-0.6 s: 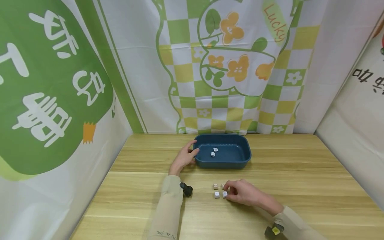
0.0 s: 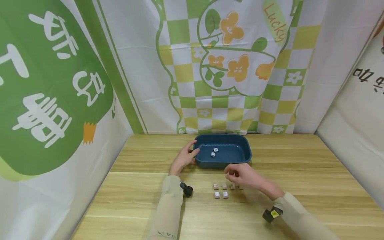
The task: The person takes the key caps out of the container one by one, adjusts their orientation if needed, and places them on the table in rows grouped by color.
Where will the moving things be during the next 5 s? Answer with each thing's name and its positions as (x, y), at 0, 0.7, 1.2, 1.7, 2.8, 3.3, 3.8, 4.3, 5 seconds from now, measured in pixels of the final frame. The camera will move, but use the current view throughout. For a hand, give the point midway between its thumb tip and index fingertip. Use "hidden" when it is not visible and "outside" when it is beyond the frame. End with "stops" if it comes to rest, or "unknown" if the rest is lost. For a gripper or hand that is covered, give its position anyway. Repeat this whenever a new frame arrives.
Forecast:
white key cap: (213, 155) (213, 155) (213, 155) (213, 155) (213, 154) (213, 154) (214, 153) (215, 150) (220, 151)
right hand: (219, 174) (216, 160) (213, 153) (209, 151) (207, 153) (207, 154) (207, 152) (209, 150) (213, 151)

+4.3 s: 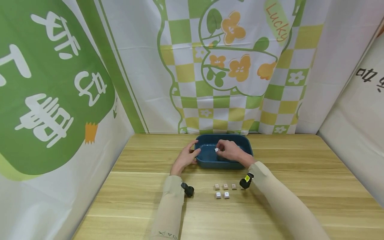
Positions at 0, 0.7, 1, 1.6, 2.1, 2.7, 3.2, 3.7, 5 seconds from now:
white key cap: (217, 150) (221, 151) (223, 153) (225, 161) (228, 170) (231, 179) (234, 186) (234, 192) (236, 194)
right hand: (211, 151) (214, 151) (216, 154) (218, 162) (220, 171) (224, 180) (227, 186) (227, 192) (228, 193)

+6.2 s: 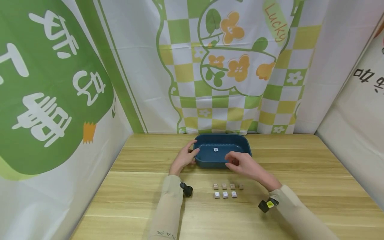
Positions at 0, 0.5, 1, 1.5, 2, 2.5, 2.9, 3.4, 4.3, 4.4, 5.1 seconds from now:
right hand: (219, 162) (217, 154) (213, 151) (211, 149) (211, 149) (209, 149) (208, 149) (208, 150) (210, 150) stops

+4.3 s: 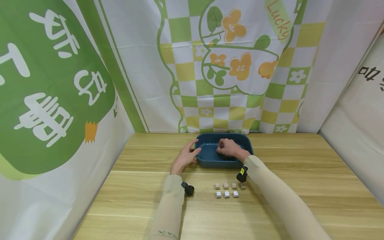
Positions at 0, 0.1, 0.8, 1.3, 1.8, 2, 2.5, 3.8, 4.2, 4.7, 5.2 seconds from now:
white key cap: (218, 149) (218, 149) (219, 146) (221, 146) (225, 147) (226, 147) (230, 150) (237, 164) (240, 171) (243, 179) (244, 185)
right hand: (212, 149) (212, 149) (212, 146) (214, 146) (218, 147) (219, 148) (222, 150) (231, 164) (234, 171) (237, 179) (238, 185)

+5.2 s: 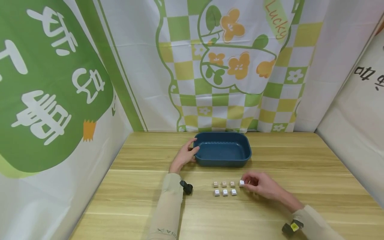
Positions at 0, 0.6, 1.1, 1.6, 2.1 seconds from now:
white key cap: (242, 183) (242, 191) stops

